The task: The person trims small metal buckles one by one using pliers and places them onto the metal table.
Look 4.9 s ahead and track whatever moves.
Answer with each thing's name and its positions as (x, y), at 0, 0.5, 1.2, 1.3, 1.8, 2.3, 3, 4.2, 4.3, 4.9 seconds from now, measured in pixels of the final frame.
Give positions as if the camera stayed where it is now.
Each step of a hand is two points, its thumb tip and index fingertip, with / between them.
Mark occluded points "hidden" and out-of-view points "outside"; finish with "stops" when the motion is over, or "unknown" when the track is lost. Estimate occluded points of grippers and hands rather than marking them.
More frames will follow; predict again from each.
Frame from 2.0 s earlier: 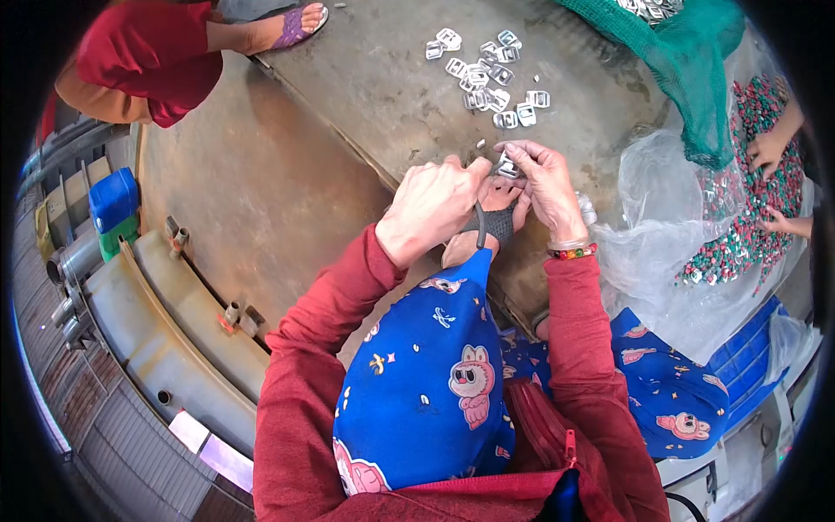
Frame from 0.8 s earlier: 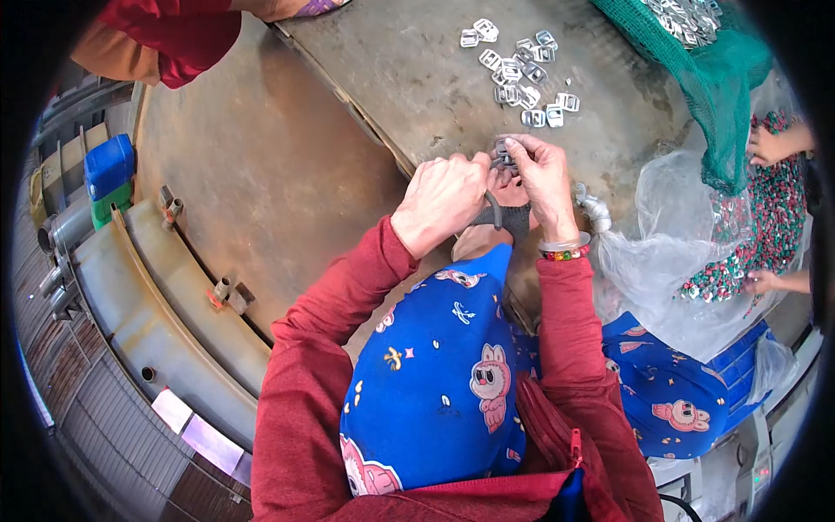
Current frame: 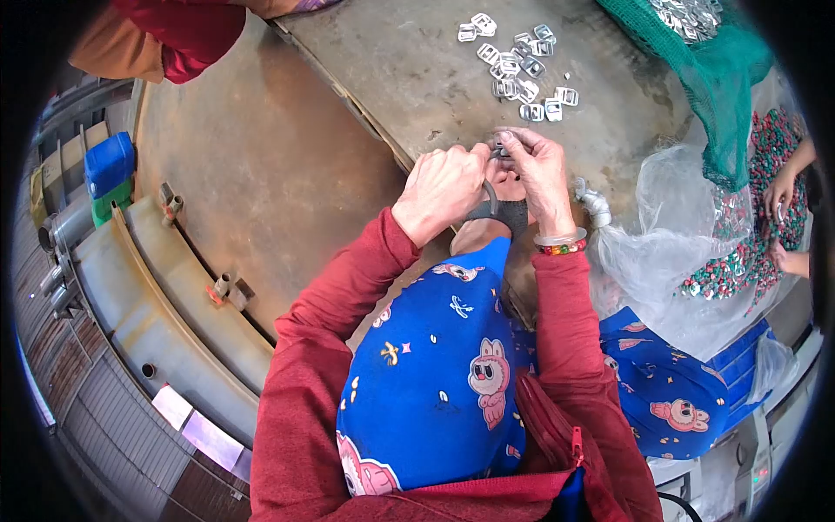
dark metal pliers: (489, 191) (451, 186) (469, 165) (468, 163) (466, 182) (445, 165) (464, 166) (474, 134) (499, 141) (472, 171)
silver metal buckle: (500, 150) (493, 164) (506, 148) (504, 143) (479, 147) (475, 155) (490, 164) hidden hidden hidden
silver metal buckle: (553, 110) (553, 110) (553, 110) (553, 110) (553, 110) (553, 110) (553, 110) (550, 108) (545, 112) (487, 140)
left hand: (491, 167)/(475, 162) (476, 176)/(468, 184) (482, 161)/(466, 160) (478, 156)/(466, 149) (463, 163)/(452, 164) (455, 157)/(452, 143) (480, 166)/(474, 159) (491, 127)/(486, 121) (512, 142)/(505, 124) (474, 149)/(462, 148)
right hand: (509, 133)/(496, 133) (495, 150)/(485, 151) (511, 141)/(505, 140) (509, 135)/(502, 132) (487, 143)/(485, 144) (482, 149)/(482, 147) (492, 155)/(491, 153) (550, 112)/(559, 98) (544, 115)/(549, 102) (493, 147)/(493, 134)

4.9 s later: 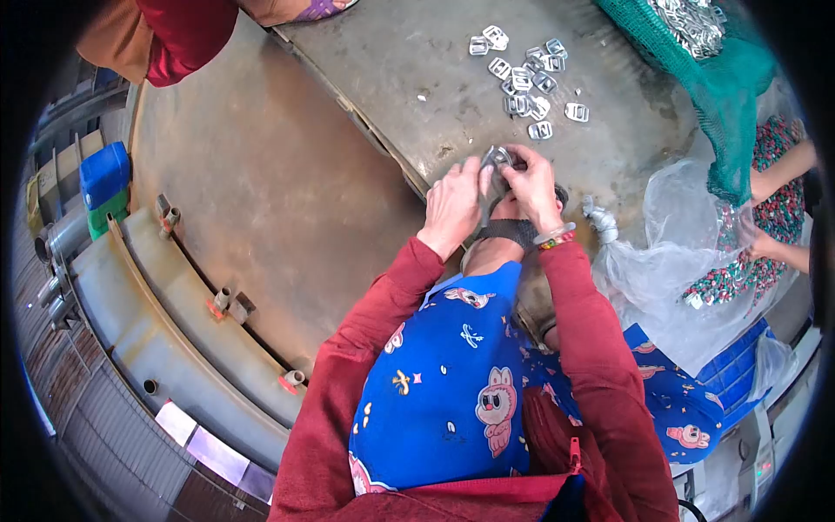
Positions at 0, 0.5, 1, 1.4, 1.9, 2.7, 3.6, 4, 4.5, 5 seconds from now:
dark metal pliers: (487, 193) (461, 179) (568, 216) (567, 223) (638, 217) (713, 306) (577, 283) (579, 268) (574, 276) (490, 131)
silver metal buckle: (498, 158) (494, 172) (573, 217) (578, 233) (645, 202) (673, 321) hidden hidden hidden hidden
silver metal buckle: hidden hidden (660, 343) (660, 343) (660, 343) (660, 343) (686, 319) (713, 355) (734, 310) (585, 138)
left hand: (489, 171)/(476, 169) (482, 176)/(488, 173) (563, 222)/(559, 218) (567, 228)/(566, 220) (645, 223)/(629, 200) (704, 304)/(704, 297) (582, 280)/(593, 262) (578, 266)/(584, 259) (590, 268)/(594, 262) (517, 135)/(525, 126)
right hand: (505, 166)/(505, 152) (495, 203)/(499, 180) (565, 237)/(572, 218) (568, 252)/(576, 234) (633, 227)/(635, 194) (728, 359)/(736, 340) (684, 307)/(689, 314) (719, 338)/(712, 331) (720, 265)/(711, 244) (595, 130)/(582, 122)

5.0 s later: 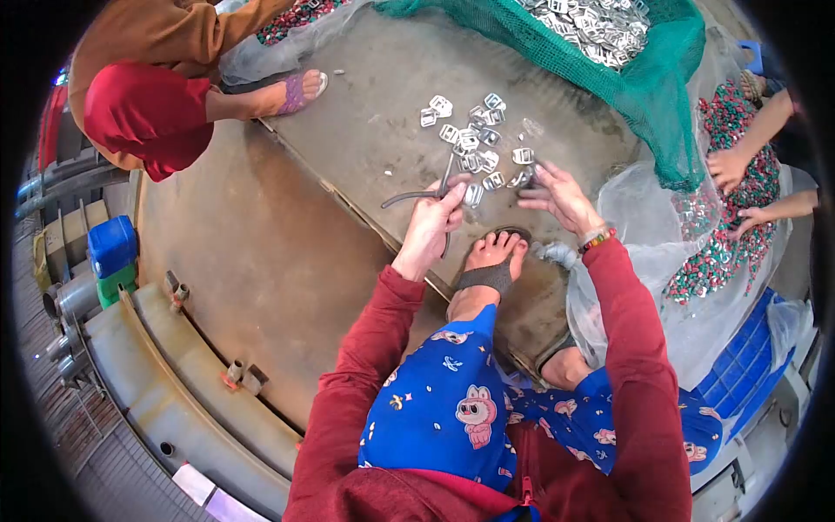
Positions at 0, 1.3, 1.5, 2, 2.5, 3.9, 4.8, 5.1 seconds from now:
dark metal pliers: (438, 193) (483, 231) (480, 222) (423, 203) stops
silver metal buckle: (524, 179) (503, 212) (500, 211) (522, 202) (521, 218) (508, 240) (540, 232) (547, 240)
left hand: (463, 191)/(470, 182) (503, 234)/(503, 228) (493, 229)/(493, 224) (422, 216)/(412, 188) (521, 234)/(522, 194) (502, 245)/(500, 230) (517, 231)/(531, 221) (531, 234)/(542, 224)
right hand: (536, 168)/(527, 164) (503, 222)/(505, 201) (499, 215)/(497, 197) (530, 208)/(519, 186) (530, 212)/(517, 208) (515, 254)/(517, 232) (534, 233)/(522, 218) (530, 232)/(523, 223)

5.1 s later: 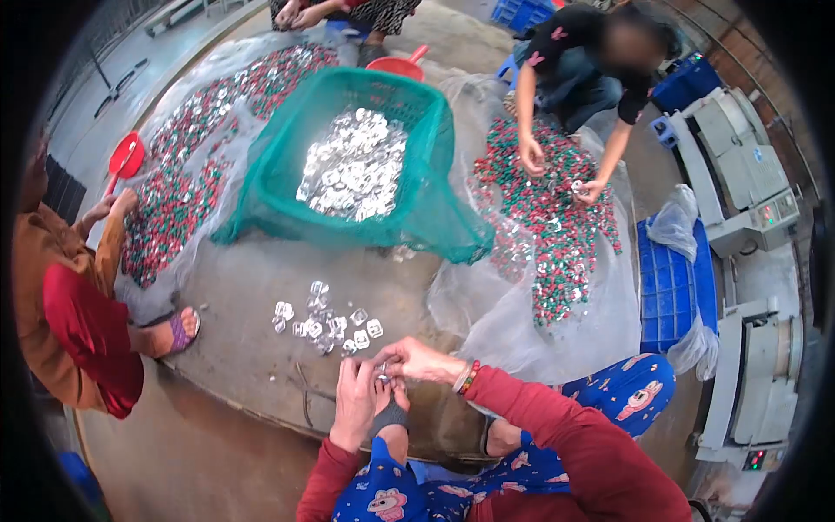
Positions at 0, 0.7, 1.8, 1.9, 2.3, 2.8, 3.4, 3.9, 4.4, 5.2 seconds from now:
dark metal pliers: (309, 390) (309, 390) (309, 390) (309, 390) (300, 408) (347, 405) (365, 409) (364, 405) (324, 399) (363, 401)
silver metal buckle: (384, 373) (383, 359) (363, 361) (362, 363) (369, 349) (366, 355) (357, 364) (352, 371) (383, 354) (372, 364)
left hand: (376, 375)/(378, 364) (377, 370)/(375, 345) (311, 409)/(298, 391) (305, 406)/(296, 387) (312, 418)/(292, 396) (348, 398)/(344, 399) (352, 396)/(344, 385) (350, 396)/(342, 391) (325, 388)/(340, 387) (355, 392)/(350, 388)
right hand: (380, 372)/(373, 369) (387, 350)/(380, 353) (367, 354)/(365, 357) (366, 355)/(365, 358) (377, 341)/(364, 341) (367, 357)/(358, 341) (361, 368)/(353, 357) (359, 374)/(350, 365) (389, 348)/(379, 347) (375, 372)/(366, 357)

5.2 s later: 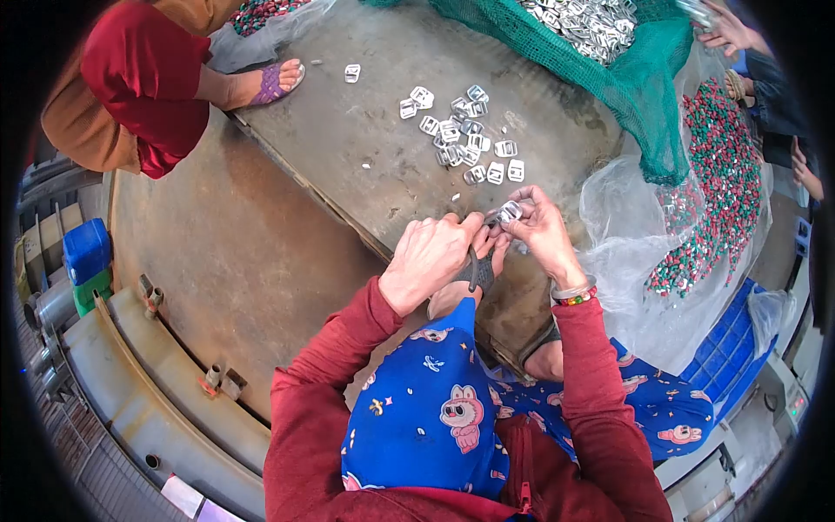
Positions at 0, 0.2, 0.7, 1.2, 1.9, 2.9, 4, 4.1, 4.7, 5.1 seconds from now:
dark metal pliers: (475, 248) (480, 251) (449, 219) (412, 218) (454, 232) (435, 241) (449, 241) (450, 241) (449, 237) (447, 234)
silver metal buckle: (515, 171) (515, 171) (515, 171) (515, 170) (483, 194) (452, 204) (446, 210) (446, 210) (458, 203) (465, 199)
left hand: (479, 234)/(473, 225) (479, 235)/(468, 230) (465, 209)/(473, 216) (425, 204)/(428, 205) (456, 223)/(452, 212) (428, 229)/(424, 223) (438, 229)/(426, 231) (437, 229)/(427, 232) (442, 229)/(435, 233) (450, 234)/(434, 239)
right hand: (507, 222)/(507, 199) (504, 219)/(501, 200) (522, 191)/(507, 196) (512, 163)/(533, 156) (491, 190)/(490, 191) (456, 210)/(446, 200) (453, 216)/(450, 200) (452, 216)/(450, 199) (449, 219)/(449, 205) (472, 209)/(475, 192)

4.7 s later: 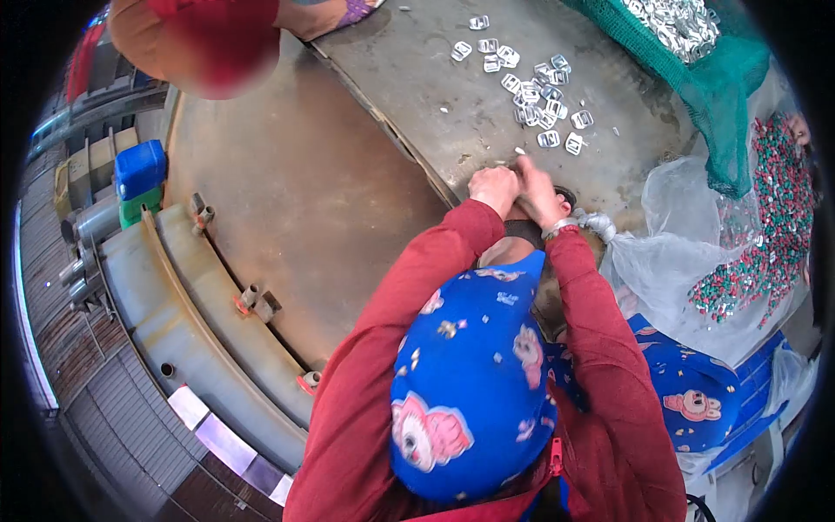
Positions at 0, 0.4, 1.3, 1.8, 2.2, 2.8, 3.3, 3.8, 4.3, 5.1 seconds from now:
dark metal pliers: (515, 189) (514, 185) (528, 190) (518, 193) (527, 201) (542, 197) (501, 164) (509, 171) (494, 160) (507, 165)
silver metal buckle: (574, 144) (574, 144) (564, 153) (538, 163) (540, 164) (535, 167) (539, 160) (544, 160) (517, 163) (539, 151)
left hand: (509, 183)/(501, 186) (517, 185)/(501, 187) (536, 180)/(519, 180) (526, 181)/(511, 178) (526, 184)/(515, 180) (533, 177)/(522, 176) (527, 158)/(522, 144) (534, 161)/(535, 154) (514, 148)/(519, 150) (536, 159)/(539, 148)
right hand: (518, 175)/(520, 162) (542, 169)/(546, 153) (572, 150)/(570, 140) (547, 167)/(542, 157) (544, 170)/(545, 160) (537, 174)/(535, 161) (544, 163)/(540, 150) (552, 161)/(551, 155) (530, 158)/(525, 156) (549, 153)/(550, 151)

